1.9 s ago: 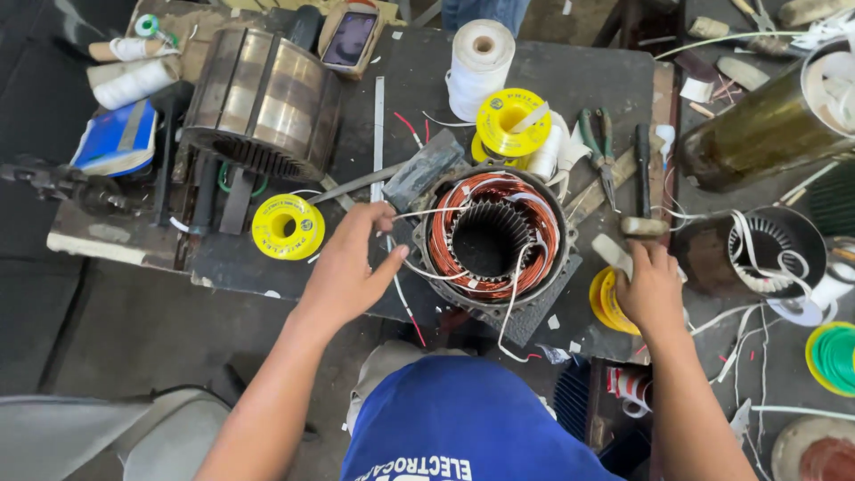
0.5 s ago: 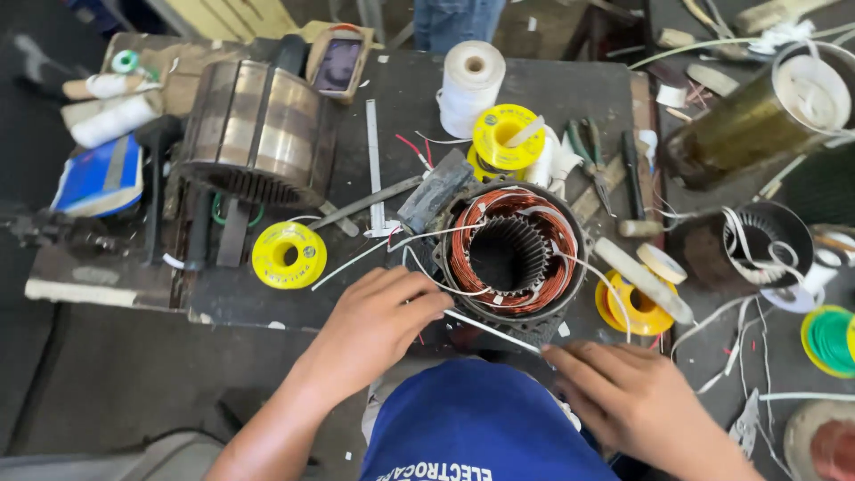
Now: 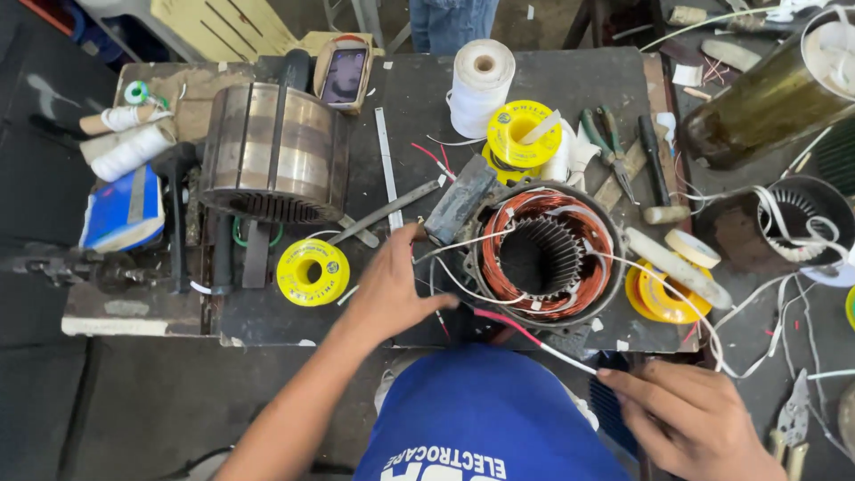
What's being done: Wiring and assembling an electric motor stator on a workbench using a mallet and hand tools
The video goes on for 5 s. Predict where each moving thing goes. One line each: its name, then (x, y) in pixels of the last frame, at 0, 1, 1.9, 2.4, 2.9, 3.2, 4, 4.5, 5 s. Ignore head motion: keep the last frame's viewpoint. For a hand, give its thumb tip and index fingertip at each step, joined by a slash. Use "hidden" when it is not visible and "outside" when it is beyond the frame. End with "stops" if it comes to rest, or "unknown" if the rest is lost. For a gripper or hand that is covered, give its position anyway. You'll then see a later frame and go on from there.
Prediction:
white lead wire with red tip: (568, 358) (574, 353) (533, 336) (533, 302) (521, 287) (551, 284) (542, 267) (516, 262) (500, 268)
white lead wire with red tip: (434, 278) (528, 181) (451, 211) stops
left hand: (457, 306)/(418, 228) (496, 136)/(546, 126) (424, 235)/(434, 206) (436, 260)/(443, 248) (441, 269)/(438, 255) (442, 277)/(443, 265) (449, 261)/(448, 259) (449, 260)/(441, 272) (458, 289)/(451, 292)
right hand: (625, 400)/(605, 373) (612, 403)/(598, 373) (569, 382)/(554, 360) (567, 351)/(559, 320) (563, 327)/(550, 302) (605, 303)/(584, 294) (596, 286)/(576, 271) (527, 278)/(507, 241) (508, 276)/(507, 271)

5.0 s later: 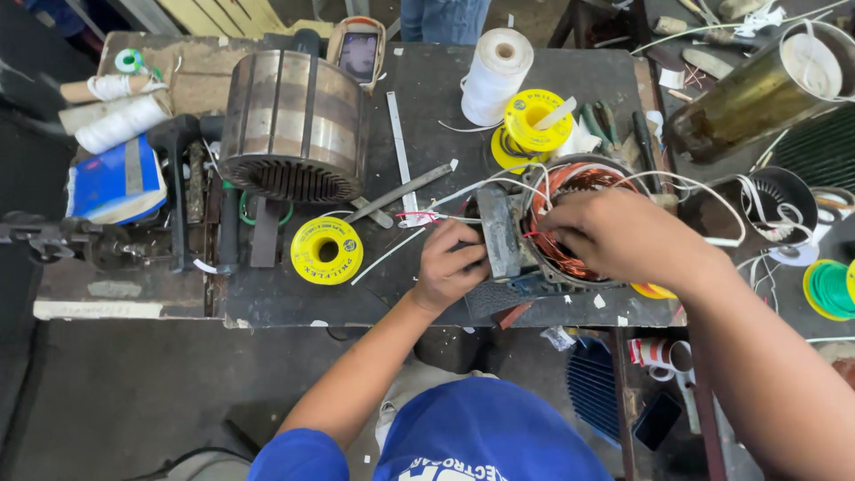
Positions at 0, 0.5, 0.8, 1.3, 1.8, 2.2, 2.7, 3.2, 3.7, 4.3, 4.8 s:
white lead wire with red tip: (545, 230) (549, 250) (533, 234) (541, 251) (545, 253) (471, 250) (465, 256) (457, 240) (462, 232) stops
left hand: (498, 253)/(490, 256) (470, 244)/(473, 239) (471, 256)/(466, 255) (456, 256)/(465, 247) (437, 287)/(449, 284) (421, 268)/(426, 269) (395, 274)/(401, 274) (381, 254)/(398, 255) (446, 224)/(445, 201) (444, 237)/(448, 241) (439, 232)/(446, 225)
right hand: (555, 235)/(551, 232) (575, 278)/(571, 281) (568, 259)/(561, 267) (594, 291)/(567, 271) (603, 280)/(571, 260) (594, 281)/(572, 262) (579, 277)/(569, 275) (575, 277)/(553, 263) (587, 282)/(559, 266) (578, 281)/(555, 266) (577, 279)/(554, 267)

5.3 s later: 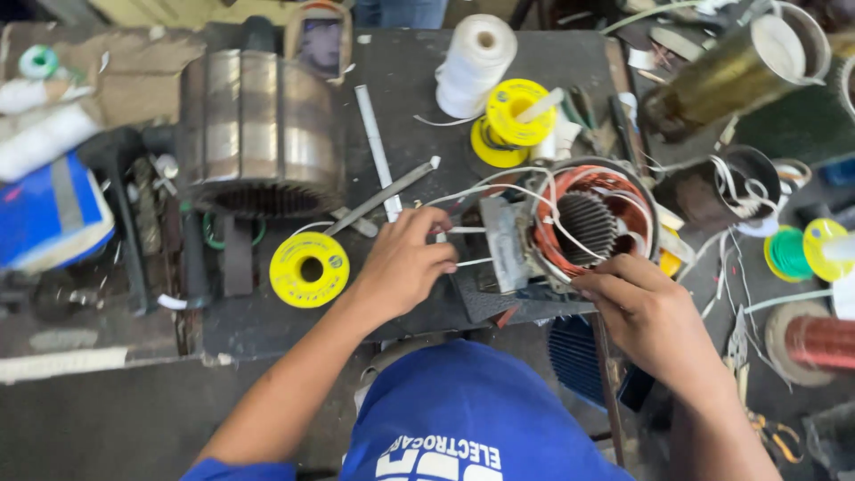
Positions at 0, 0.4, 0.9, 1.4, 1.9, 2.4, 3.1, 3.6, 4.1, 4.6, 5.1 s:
motor stator with copper windings: (588, 226) (600, 227) (595, 224) (607, 222) (608, 225) (604, 223) (605, 226) (601, 225) (594, 232) (587, 237) (597, 235)
white lead wire with red tip: (473, 262) (469, 236) (546, 265) (547, 263) (660, 262) (670, 252) (661, 240) (670, 267) (632, 288) stops
left hand: (453, 268)/(448, 263) (438, 234)/(432, 235) (459, 231)/(478, 225) (456, 235)/(465, 221) (613, 293)/(614, 285) (627, 294)/(633, 261) (586, 274)/(586, 266) (618, 290)/(625, 282) (625, 200)/(615, 202) (617, 200)/(637, 181) (670, 198)/(652, 200)
right hand: (584, 291)/(575, 283) (613, 297)/(588, 285) (602, 295)/(576, 280) (609, 291)/(578, 274) (691, 248)/(664, 232) (673, 242)/(671, 234) (680, 216)/(666, 216) (688, 222)/(676, 224) (659, 220)/(663, 213) (667, 225)/(668, 220) (659, 235)/(658, 229)

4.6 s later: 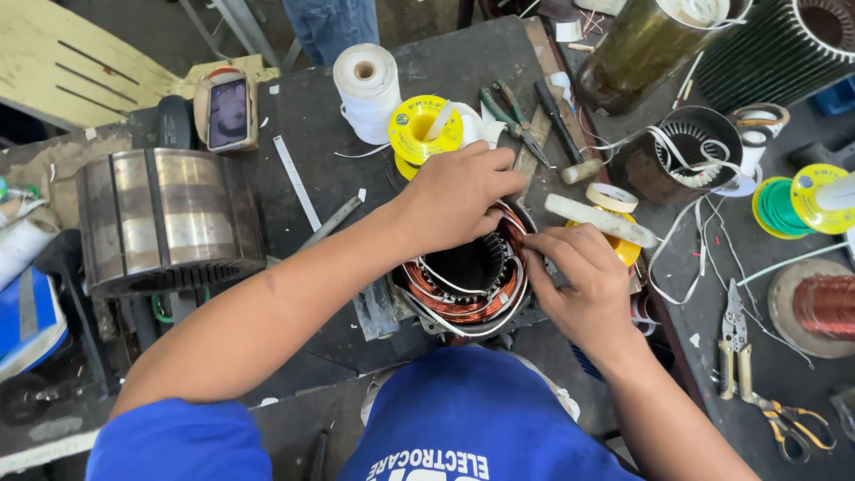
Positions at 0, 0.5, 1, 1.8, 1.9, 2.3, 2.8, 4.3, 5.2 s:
motor stator with copper windings: (465, 265) (465, 263) (468, 259) (463, 250) (462, 249) (449, 253) stops
flat pale wooden stick: (600, 220) (600, 220) (600, 220) (580, 204) (581, 211) (630, 186) (457, 173) (483, 260) (475, 315)
white lead wire with red tip: (484, 330) (484, 332) (486, 330) (385, 256) stops
left hand: (495, 217)/(505, 196) (520, 216)/(505, 221) (504, 241)/(510, 230) (514, 302)/(522, 261) (508, 318)/(516, 274) (513, 337)/(495, 306) (449, 333)/(471, 318) (438, 324)/(451, 316) (459, 337)/(456, 321)
right hand: (528, 244)/(522, 241) (528, 254)/(524, 248) (526, 261)/(529, 252) (597, 225)/(591, 194) (595, 231)/(591, 200) (678, 187)/(624, 163) (488, 202)/(484, 198) (535, 290)/(500, 275) (524, 336)/(493, 312)

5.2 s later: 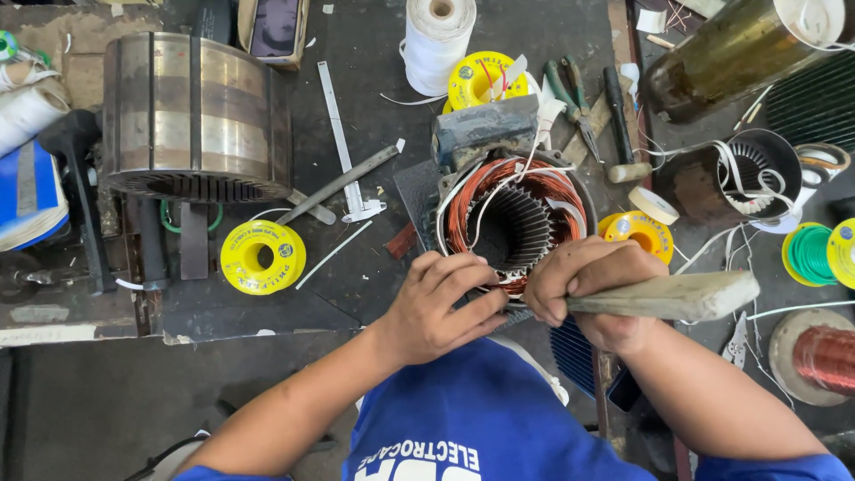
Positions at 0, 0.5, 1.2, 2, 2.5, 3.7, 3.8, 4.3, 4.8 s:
flat pale wooden stick: (648, 299) (643, 348) (714, 288) (688, 186) (732, 253) (576, 281) (541, 300) (543, 264) (652, 269)
left hand: (508, 314)/(507, 298) (510, 314)/(505, 294) (513, 314)/(489, 292) (513, 322)/(515, 288) (464, 311)/(463, 277) (448, 250)/(452, 265) (451, 254)/(456, 265) (469, 288)/(467, 276) (478, 297)/(474, 276)
right hand: (632, 331)/(580, 297) (616, 376)/(567, 326) (797, 314)/(705, 280) (614, 226)/(624, 216) (633, 273)/(639, 262) (509, 266)/(516, 266) (479, 279)/(492, 277) (495, 261)/(490, 269) (598, 283)/(572, 275)

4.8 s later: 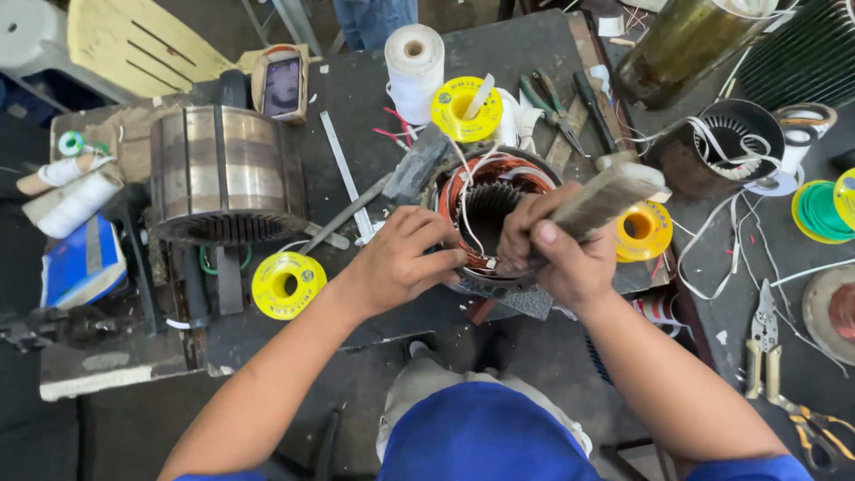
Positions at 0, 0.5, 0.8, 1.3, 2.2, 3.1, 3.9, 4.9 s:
flat pale wooden stick: (588, 210) (542, 247) (579, 213) (586, 218) (535, 273) (578, 204) (576, 210) (565, 216)
white lead wire with red tip: (435, 201) (435, 201) (435, 201) (435, 201) (380, 233) (412, 251) (419, 255) (403, 266)
left hand: (465, 274)/(459, 257) (459, 289)/(458, 258) (461, 282)/(463, 259) (465, 282)/(454, 251) (367, 218)/(380, 182) (398, 259)/(398, 264) (406, 257)/(424, 257) (400, 263)/(399, 232)
right hand: (545, 229)/(527, 230) (497, 267)/(497, 274) (527, 231)/(515, 236) (534, 231)/(521, 233) (469, 270)/(470, 267) (568, 199)/(559, 204) (575, 200)/(564, 204) (573, 195)/(562, 203)

